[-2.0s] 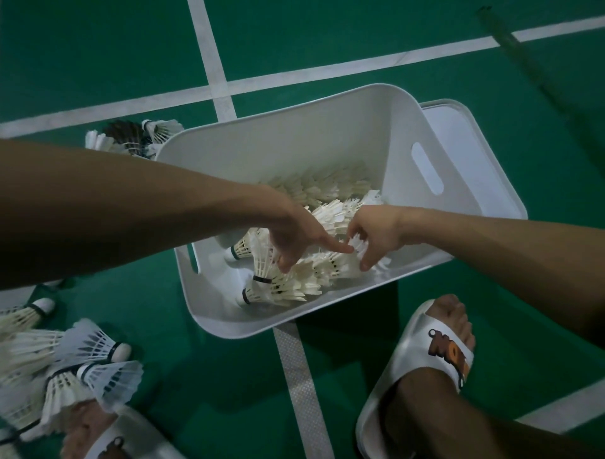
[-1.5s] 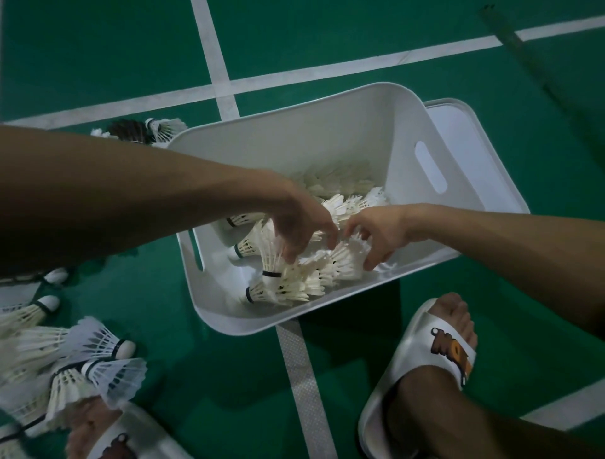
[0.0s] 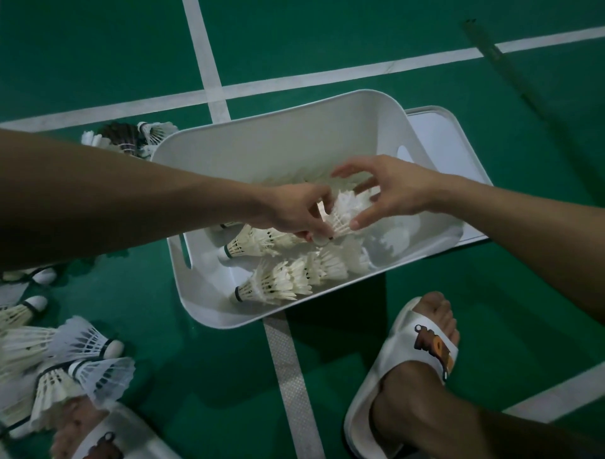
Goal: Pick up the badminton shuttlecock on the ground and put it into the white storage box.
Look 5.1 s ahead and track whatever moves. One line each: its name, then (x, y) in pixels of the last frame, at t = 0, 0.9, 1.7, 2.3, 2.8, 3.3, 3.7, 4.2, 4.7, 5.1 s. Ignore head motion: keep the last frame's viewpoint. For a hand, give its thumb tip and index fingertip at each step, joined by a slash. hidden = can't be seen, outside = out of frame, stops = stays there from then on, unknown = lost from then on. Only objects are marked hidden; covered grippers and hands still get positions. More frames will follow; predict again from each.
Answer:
white feather shuttlecock: (340, 216) (379, 224) (362, 244) (365, 239) (358, 245) (356, 250) (350, 252) (353, 252) (353, 252) hidden
left hand: (332, 233)/(329, 216) (330, 271)/(360, 244) (315, 259)/(357, 242) (268, 294)/(330, 258) (268, 284)/(322, 257) (277, 283)/(316, 260) (284, 274)/(313, 255) (264, 249)/(277, 233) (57, 199)/(60, 175) (85, 240)/(86, 204)
right hand: (346, 229)/(328, 177) (390, 235)/(376, 209) (361, 261)/(352, 237) (376, 253)/(357, 230) (375, 266)/(340, 228) (355, 260)/(345, 231) (349, 260)/(340, 233) (341, 231)/(338, 212) (81, 165)/(95, 156) (79, 219)/(83, 187)

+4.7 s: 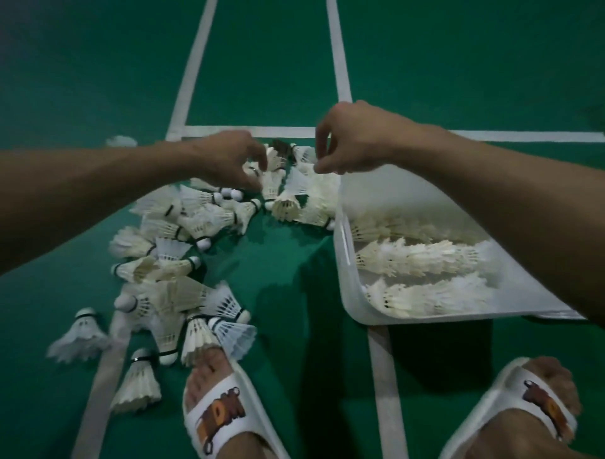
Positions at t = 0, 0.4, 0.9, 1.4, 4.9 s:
white feather shuttlecock: (317, 214) (317, 214) (317, 214) (311, 222) (489, 287)
white feather shuttlecock: (285, 206) (285, 206) (240, 210) (241, 218) hidden
left hand: (264, 188)/(265, 171) (248, 223)/(250, 197) (251, 218)/(246, 193) (241, 237)/(249, 203) unknown
right hand: (312, 168)/(319, 164) (260, 207)/(262, 184) (273, 212)/(273, 193) (269, 224)/(275, 212) (494, 306)/(481, 272)

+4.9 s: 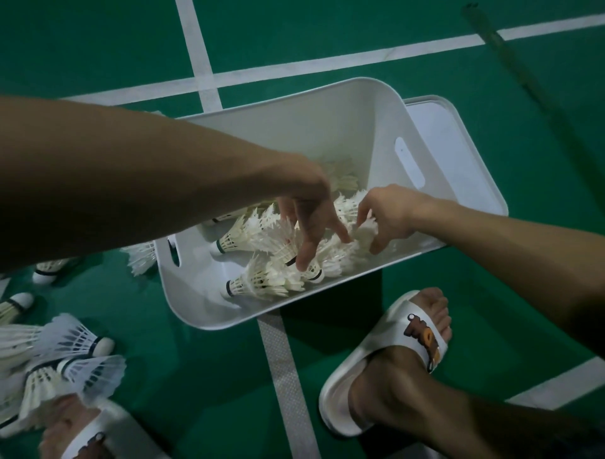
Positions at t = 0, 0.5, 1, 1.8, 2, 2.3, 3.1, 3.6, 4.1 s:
white feather shuttlecock: hidden hidden (299, 265) (166, 180) (208, 177) (233, 165) (201, 184) (208, 181) (203, 178)
white feather shuttlecock: hidden hidden (267, 240) (154, 217) (166, 206) (166, 182) (119, 161) (126, 163) (127, 162)
right hand: (366, 257)/(358, 221) (365, 251)/(353, 220) (372, 249)/(360, 218) (218, 217)/(163, 146) (244, 203)/(183, 144) (253, 185)/(231, 144) (200, 196)/(213, 176) (219, 206)/(226, 204) (208, 206)/(217, 202)

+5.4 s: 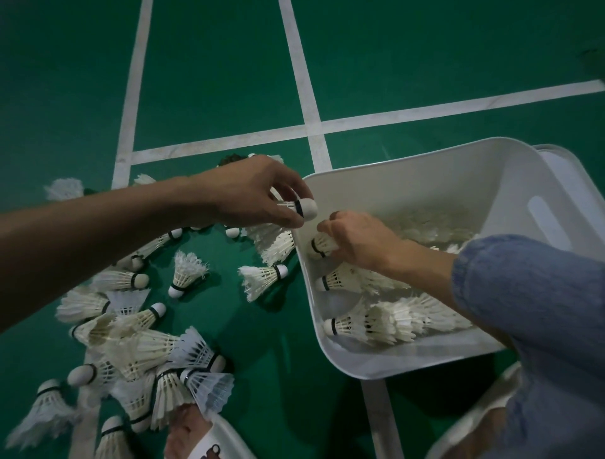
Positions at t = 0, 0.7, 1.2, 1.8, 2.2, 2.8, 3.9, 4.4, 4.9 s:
white feather shuttlecock: (288, 212) (303, 203) (399, 210) (346, 230) (327, 242) (328, 241) (335, 260) stops
cream feather shuttlecock: (187, 273) (187, 273) (187, 273) (187, 273) (187, 273) (187, 273) (187, 273) (187, 273) (198, 308)
left hand: (309, 223)/(319, 207) (330, 199)/(345, 166) (395, 210)/(378, 194) (352, 219)/(351, 197) (328, 222)/(330, 179) (311, 226)/(306, 189) (219, 294)/(215, 268) (196, 297)/(201, 250) (197, 325)/(210, 293)
right hand: (329, 243)/(323, 228) (337, 248)/(331, 214) (396, 238)/(375, 190) (346, 244)/(333, 209) (328, 257)/(325, 227) (322, 254)/(319, 223) (219, 248)/(214, 224) (233, 282)/(233, 244) (260, 286)/(237, 264)

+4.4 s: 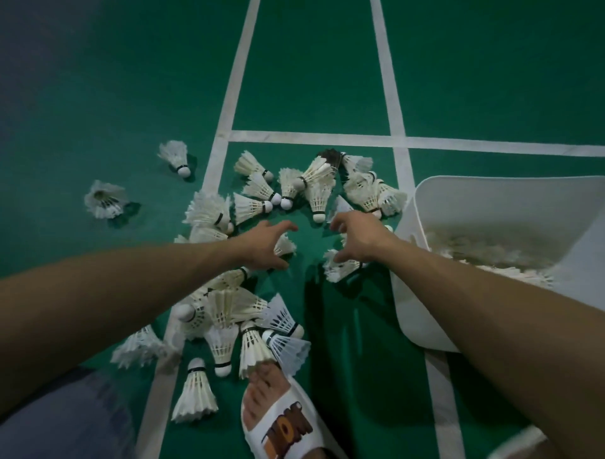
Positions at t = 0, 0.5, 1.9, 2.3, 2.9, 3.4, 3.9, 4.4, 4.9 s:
white feather shuttlecock: (340, 267) (336, 269) (461, 177) (432, 190) (436, 179) (508, 210) (501, 219) (455, 239) (444, 248)
cream feather shuttlecock: (283, 246) (286, 278) (313, 256) (313, 256) (322, 233) (520, 76) (492, 264) (474, 185) (452, 194)
white plastic shuttlecock: (280, 317) (280, 317) (328, 249) (291, 283) (283, 256) (489, 147) (455, 307) (441, 218) (416, 232)
left hand: (289, 267)/(297, 227) (286, 292)/(297, 267) (337, 236)/(346, 225) (297, 277)/(322, 248) (294, 248)/(310, 232) (469, 120)/(486, 91) (468, 276)/(468, 268) (455, 196)/(452, 188) (429, 204)/(434, 196)
right hand: (332, 259)/(331, 227) (346, 270)/(325, 246) (444, 196)/(469, 133) (413, 208)/(431, 150) (413, 199)/(430, 146) (481, 226)/(506, 174) (495, 232)/(511, 198) (451, 255)/(453, 214) (445, 266)/(444, 225)

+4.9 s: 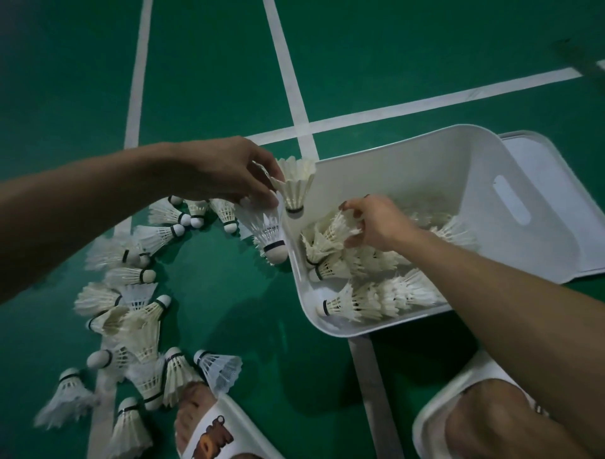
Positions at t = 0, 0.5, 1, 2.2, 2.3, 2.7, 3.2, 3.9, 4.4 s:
cream feather shuttlecock: (295, 185) (338, 181) (398, 206) (360, 228) (360, 228) (360, 228) (355, 225) stops
white plastic shuttlecock: (266, 232) (290, 221) (308, 257) (340, 231) (355, 225) (400, 209) (382, 208) (372, 212) (375, 218)
left hand: (272, 201)/(281, 190) (318, 200)/(328, 185) (331, 240)/(355, 200) (353, 216)/(365, 195) (369, 208)/(379, 186) (391, 187)/(384, 169) (345, 242)/(365, 203) (335, 257)/(363, 202) (328, 239)/(364, 201)
right hand: (342, 248)/(340, 207) (349, 214)/(336, 141) (395, 220)/(389, 181) (366, 223)/(360, 184) (373, 226)/(363, 181) (392, 217)/(398, 166) (370, 223)/(379, 196) (368, 225)/(374, 192) (375, 238)/(370, 213)

